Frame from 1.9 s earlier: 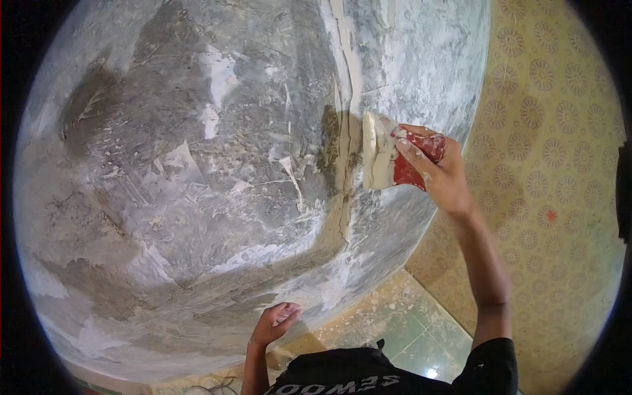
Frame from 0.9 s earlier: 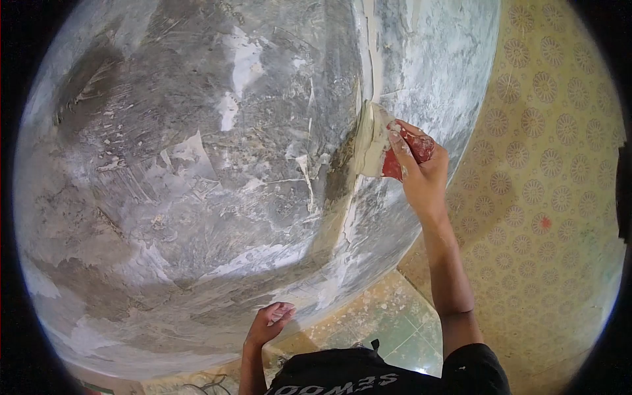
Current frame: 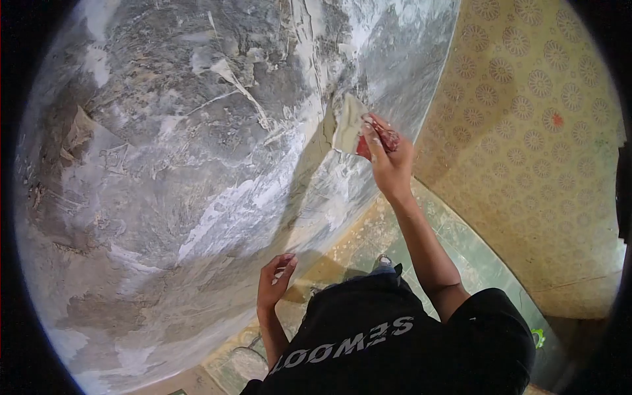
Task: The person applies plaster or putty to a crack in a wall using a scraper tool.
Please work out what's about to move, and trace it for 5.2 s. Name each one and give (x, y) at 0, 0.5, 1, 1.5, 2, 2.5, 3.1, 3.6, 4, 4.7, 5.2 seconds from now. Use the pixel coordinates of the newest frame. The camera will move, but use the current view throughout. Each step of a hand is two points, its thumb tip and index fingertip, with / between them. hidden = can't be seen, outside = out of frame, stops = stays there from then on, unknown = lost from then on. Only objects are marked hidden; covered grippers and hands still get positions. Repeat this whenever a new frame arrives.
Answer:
red plastic putty scraper: (360, 130) (316, 101) (365, 125) (368, 143) (335, 167) (329, 177) (343, 179) (354, 168) (372, 166) (350, 182) (362, 171)
right hand: (368, 129)/(366, 115) (321, 121)/(318, 91) (369, 132)/(367, 116) (370, 149)/(368, 134) (345, 173)/(341, 157) (338, 191)/(333, 175) (347, 187)/(343, 176) (354, 179)/(353, 167) (370, 174)/(371, 161) (348, 189)/(348, 176) (361, 175)/(362, 167)

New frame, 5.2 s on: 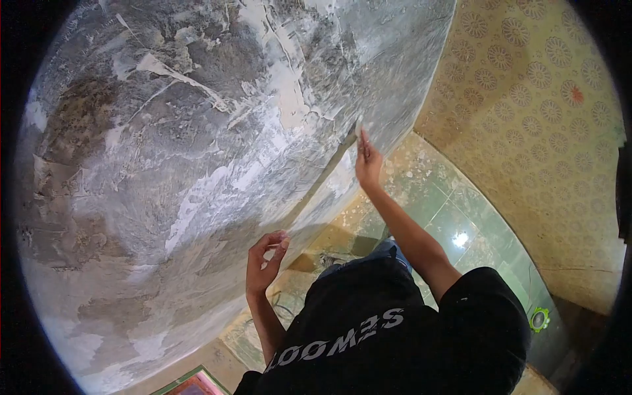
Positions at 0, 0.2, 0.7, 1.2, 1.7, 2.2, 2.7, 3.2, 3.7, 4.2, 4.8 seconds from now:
red plastic putty scraper: (361, 138) (340, 174) (348, 159) (354, 145) (350, 129) (358, 120) (386, 113) (352, 140) (366, 137) (342, 142) (334, 122)
left hand: (286, 242)/(284, 234) (291, 242)/(290, 234) (287, 244)/(287, 236) (283, 240)/(281, 230) (278, 240)/(276, 229) (276, 240)/(274, 230) (272, 239)/(271, 230) (273, 243)/(273, 233) (273, 245)/(272, 237) (276, 242)/(272, 230) (276, 244)/(276, 235)
right hand: (360, 143)/(361, 133) (346, 178)/(340, 168) (346, 165)/(345, 155) (352, 146)/(354, 137) (345, 144)/(349, 129) (354, 132)/(360, 115) (391, 110)/(386, 105) (353, 144)/(351, 133) (369, 133)/(365, 128) (350, 140)/(345, 132) (338, 127)/(335, 108)

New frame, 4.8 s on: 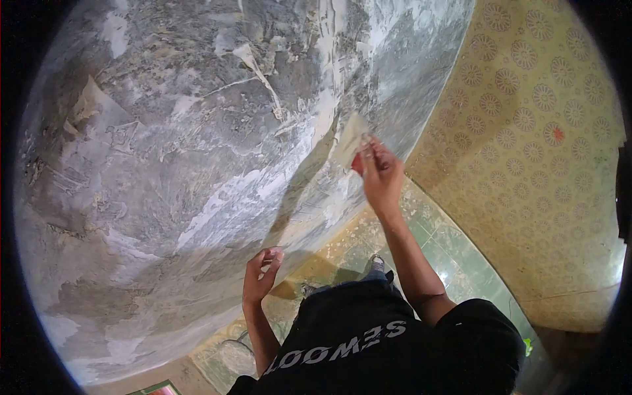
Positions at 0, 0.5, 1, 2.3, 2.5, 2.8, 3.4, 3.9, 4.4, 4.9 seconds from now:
red plastic putty scraper: (357, 148) (337, 149) (325, 158) (360, 118) (350, 126) (362, 116) (332, 139) (322, 88) (387, 53) (399, 55)
left hand: (281, 257)/(280, 249) (273, 260)/(273, 254) (270, 258)/(269, 252) (266, 257)/(266, 251) (271, 253)/(271, 247) (274, 246)/(273, 239) (274, 246)/(273, 239) (281, 245)/(281, 240) (276, 252)/(276, 248) (285, 243)/(284, 239)
right hand: (360, 153)/(358, 137) (343, 151)/(341, 137) (327, 162)/(327, 146) (364, 121)/(362, 102) (353, 134)/(352, 114) (365, 123)/(366, 106) (337, 143)/(332, 127) (337, 88)/(335, 69) (392, 50)/(393, 37) (411, 61)/(408, 36)

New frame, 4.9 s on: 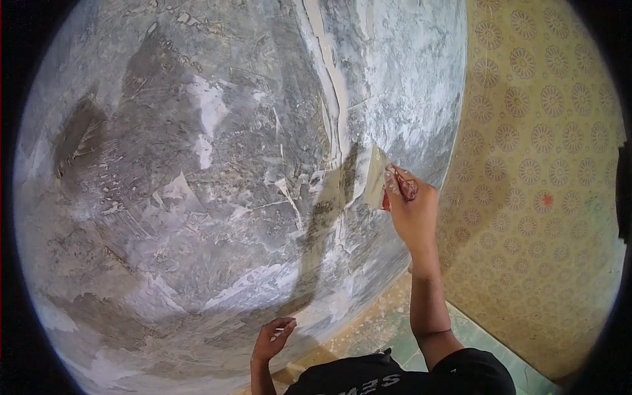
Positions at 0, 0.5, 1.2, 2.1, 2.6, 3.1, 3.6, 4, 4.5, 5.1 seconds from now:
red plastic putty scraper: (385, 183) (359, 203) (362, 193) (380, 231) (382, 211) (364, 180) (343, 178) (343, 178) (357, 157) (372, 131)
left hand: (294, 324)/(293, 321) (293, 326)/(292, 324) (297, 326)/(296, 324) (359, 257)/(370, 241) (363, 230)/(367, 217) (322, 270)/(317, 257) (323, 291)/(326, 289) (329, 293)/(331, 290) stops
right hand: (394, 187)/(392, 167) (366, 198)/(361, 195) (368, 191)/(363, 191) (404, 216)/(400, 206) (404, 222)/(397, 198) (388, 167)/(364, 163) (358, 168)/(348, 159) (357, 170)/(348, 163) (375, 147)/(366, 139) (391, 124)/(383, 118)

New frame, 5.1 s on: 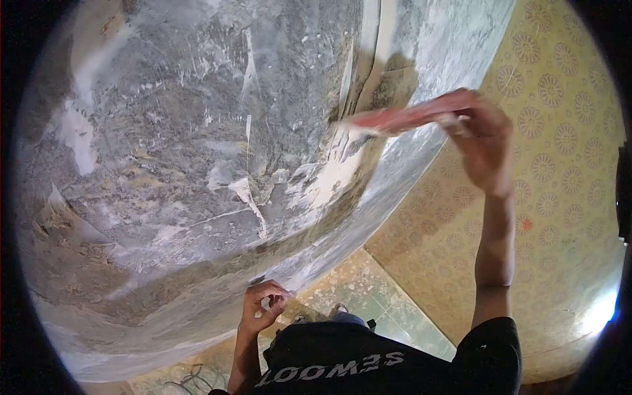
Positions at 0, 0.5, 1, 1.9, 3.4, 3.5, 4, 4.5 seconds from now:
red plastic putty scraper: (405, 118) (410, 131) (395, 172) (363, 195) (346, 186) (335, 186) (364, 187) (413, 163)
left hand: (286, 301)/(288, 295) (285, 303)/(286, 297) (278, 307)/(279, 301) (279, 307)/(278, 300) (275, 307)/(274, 299) (282, 308)/(282, 297) (280, 307)/(280, 299) (280, 309)/(277, 299)
right hand: (437, 117)/(430, 106) (435, 138)/(429, 128) (433, 169)/(427, 157) (383, 193)/(379, 185) (369, 187)/(364, 188) (361, 189)/(356, 189) (375, 203)/(376, 197) (426, 175)/(428, 168)

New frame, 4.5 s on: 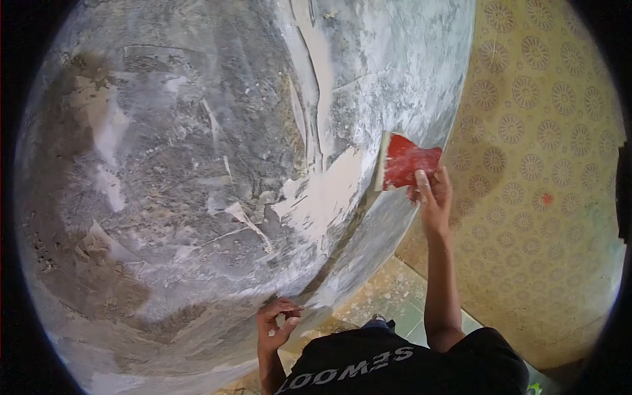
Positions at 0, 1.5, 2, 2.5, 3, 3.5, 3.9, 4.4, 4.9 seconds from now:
red plastic putty scraper: (406, 163) (367, 193) (347, 214) (377, 196) (327, 228) (381, 205) (362, 224) (396, 258) (375, 267)
left hand: (300, 319)/(296, 309) (307, 317)/(305, 310) (307, 322)/(307, 314) (306, 321)/(306, 314) (312, 322)/(311, 313) (316, 331)/(314, 324) (330, 331)/(327, 327) (400, 280)/(400, 276) (379, 288)/(382, 285)
right hand: (420, 171)/(421, 164) (378, 211)/(381, 200) (356, 237)/(351, 210) (377, 211)/(374, 201) (326, 256)/(330, 211) (379, 228)/(375, 221) (361, 242)/(359, 226) (412, 260)/(423, 224) (393, 268)/(382, 263)

